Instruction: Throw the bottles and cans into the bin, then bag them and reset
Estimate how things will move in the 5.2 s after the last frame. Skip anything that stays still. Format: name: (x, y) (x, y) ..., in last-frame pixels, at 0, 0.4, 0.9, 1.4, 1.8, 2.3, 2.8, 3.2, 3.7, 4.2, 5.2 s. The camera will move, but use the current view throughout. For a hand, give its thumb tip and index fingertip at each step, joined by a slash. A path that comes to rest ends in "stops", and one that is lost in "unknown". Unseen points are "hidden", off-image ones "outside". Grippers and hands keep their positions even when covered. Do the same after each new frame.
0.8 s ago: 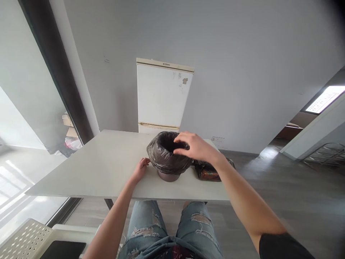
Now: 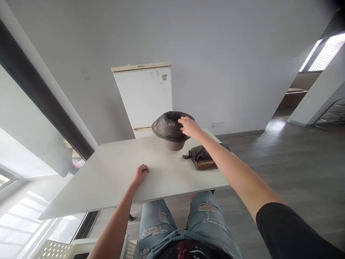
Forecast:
small bin with black liner: (173, 130) (191, 130) (194, 129) stops
black plastic garbage bag: (206, 158) (206, 158) (206, 158) (206, 158) (204, 156) (174, 159) (165, 156) (160, 149) (159, 144) stops
left hand: (145, 173)/(146, 173) (141, 174)/(139, 175) (138, 172)/(134, 173) (140, 174)/(138, 174) (141, 174)/(139, 175) (142, 174)/(141, 175) (151, 170)/(153, 169) (160, 161)/(159, 161) (156, 150)/(156, 155) (160, 152)/(162, 152) (147, 148)/(150, 146)
right hand: (181, 128)/(178, 126) (196, 126)/(192, 124) (200, 127)/(197, 124) (221, 142)/(231, 139) (214, 153)/(220, 150) (184, 150)/(186, 146) (172, 146)/(176, 145) (171, 147)/(171, 146) (168, 153)/(166, 151) (173, 148)/(171, 148) (175, 148)/(173, 148)

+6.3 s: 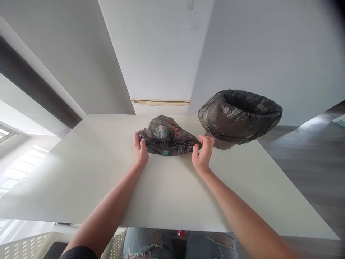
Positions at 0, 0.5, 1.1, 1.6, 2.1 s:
left hand: (143, 139)/(145, 135) (138, 138)/(139, 142) stops
right hand: (199, 145)/(197, 137) (184, 154)/(176, 155) (177, 159)/(184, 167) (173, 163)/(173, 167) (190, 153)/(197, 134)

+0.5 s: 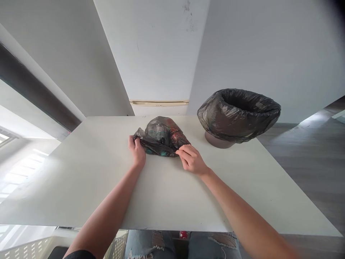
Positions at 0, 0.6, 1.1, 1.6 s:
right hand: (183, 153)/(176, 155) (177, 159)/(184, 167) (173, 163)/(173, 167) (189, 153)/(196, 134)

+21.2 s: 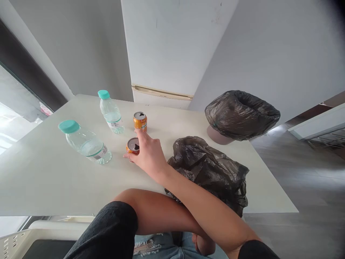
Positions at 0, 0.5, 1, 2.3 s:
black plastic garbage bag: (210, 173) (210, 173) (210, 173) (218, 184)
right hand: (126, 152)/(134, 134) (177, 171)/(171, 167) (252, 188)/(256, 180) (241, 199)/(237, 198)

